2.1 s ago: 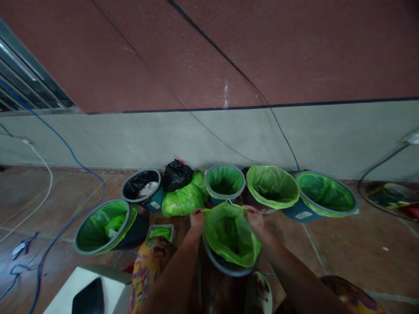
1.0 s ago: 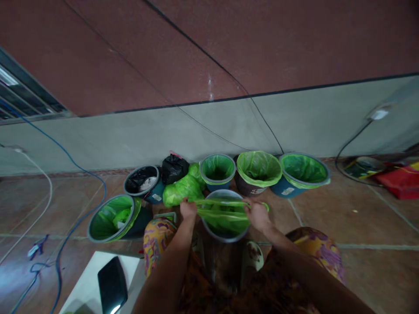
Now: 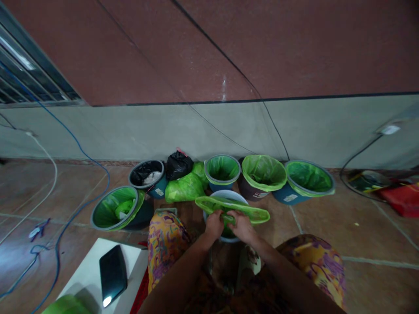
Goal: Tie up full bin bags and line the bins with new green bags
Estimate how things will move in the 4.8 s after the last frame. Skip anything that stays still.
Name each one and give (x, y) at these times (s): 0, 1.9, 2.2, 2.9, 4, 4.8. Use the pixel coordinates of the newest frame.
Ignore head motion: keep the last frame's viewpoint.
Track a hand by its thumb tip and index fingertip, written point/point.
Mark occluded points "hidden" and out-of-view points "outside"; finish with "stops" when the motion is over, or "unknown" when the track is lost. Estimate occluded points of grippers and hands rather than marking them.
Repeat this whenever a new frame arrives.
filled green drawstring bag: (230, 214) (228, 219) (225, 219) (232, 217) (230, 225) (231, 226)
left hand: (220, 220)/(224, 214) (221, 223)/(223, 224) (219, 223)/(222, 223) (226, 208)/(223, 196) unknown
right hand: (230, 223)/(226, 216) (226, 205)/(225, 208) unknown

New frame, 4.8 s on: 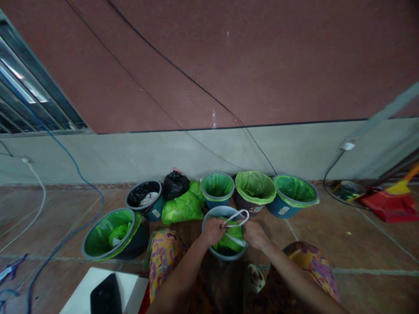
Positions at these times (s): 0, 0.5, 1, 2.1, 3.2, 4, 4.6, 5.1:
right hand: (243, 231)/(236, 228) (223, 226)/(221, 228) (226, 226)/(223, 229) (231, 220)/(231, 225) (230, 226)/(228, 230) (230, 227)/(226, 228) (224, 227)/(225, 229) (232, 222)/(231, 224)

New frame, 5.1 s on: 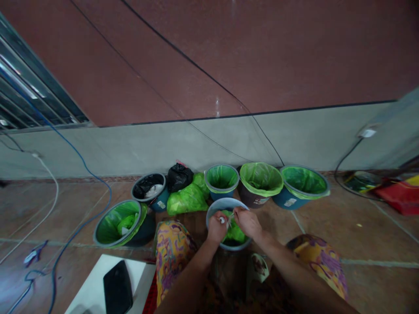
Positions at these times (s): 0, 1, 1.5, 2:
filled green drawstring bag: (234, 231) (221, 219) (196, 194) (179, 178)
right hand: (236, 215)/(235, 216) (227, 206)/(224, 205) unknown

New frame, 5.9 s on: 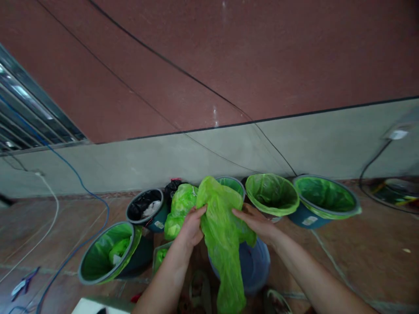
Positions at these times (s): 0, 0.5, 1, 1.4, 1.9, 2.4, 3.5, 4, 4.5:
empty green bin bag: (223, 234) (229, 234) (224, 220) (235, 212) (238, 212) (222, 240) (228, 244) (241, 235) (236, 230)
right hand: (233, 209)/(231, 207) (267, 198)/(264, 203) (270, 196)/(266, 195) (252, 202)/(252, 189) (254, 209)/(249, 191) (251, 200)/(253, 201) unknown

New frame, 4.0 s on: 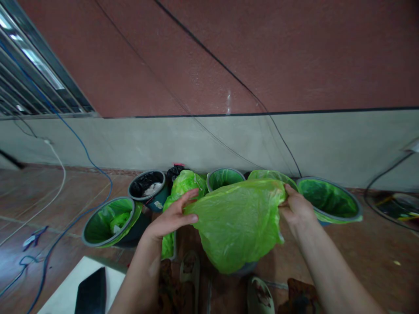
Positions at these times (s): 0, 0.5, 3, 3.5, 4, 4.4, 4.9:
empty green bin bag: (238, 222) (234, 216) (233, 214) (237, 206) (249, 200) (271, 221) (254, 233)
left hand: (201, 216)/(201, 192) (183, 195)/(182, 200) (185, 195)/(183, 197) (185, 196)/(181, 200) (189, 202)/(183, 200) (223, 210)/(222, 216) (214, 206)/(219, 207)
right hand: (279, 184)/(277, 185) (292, 183)/(290, 182) (257, 192)/(258, 193) (261, 193)/(264, 190) unknown

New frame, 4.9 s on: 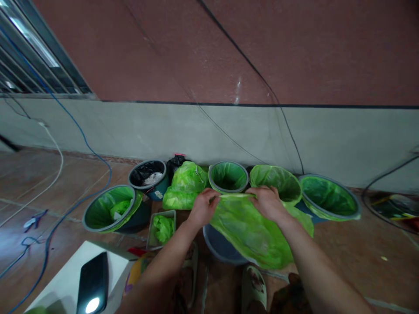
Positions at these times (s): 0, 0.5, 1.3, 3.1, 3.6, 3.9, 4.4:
empty green bin bag: (257, 227) (242, 202) (245, 206) (229, 232) (229, 234) (234, 233) (230, 234)
left hand: (218, 198)/(222, 199) (188, 189)/(190, 186) (187, 197)/(190, 196) (221, 226)/(223, 230) (219, 227)/(216, 212) (207, 218)/(209, 217) (208, 215)/(209, 219)
right hand: (252, 196)/(245, 193) (300, 185)/(296, 182) (297, 204)/(287, 200) (231, 229)/(231, 216) (235, 224)/(233, 225) (264, 225)/(263, 232) (223, 224)/(219, 221)

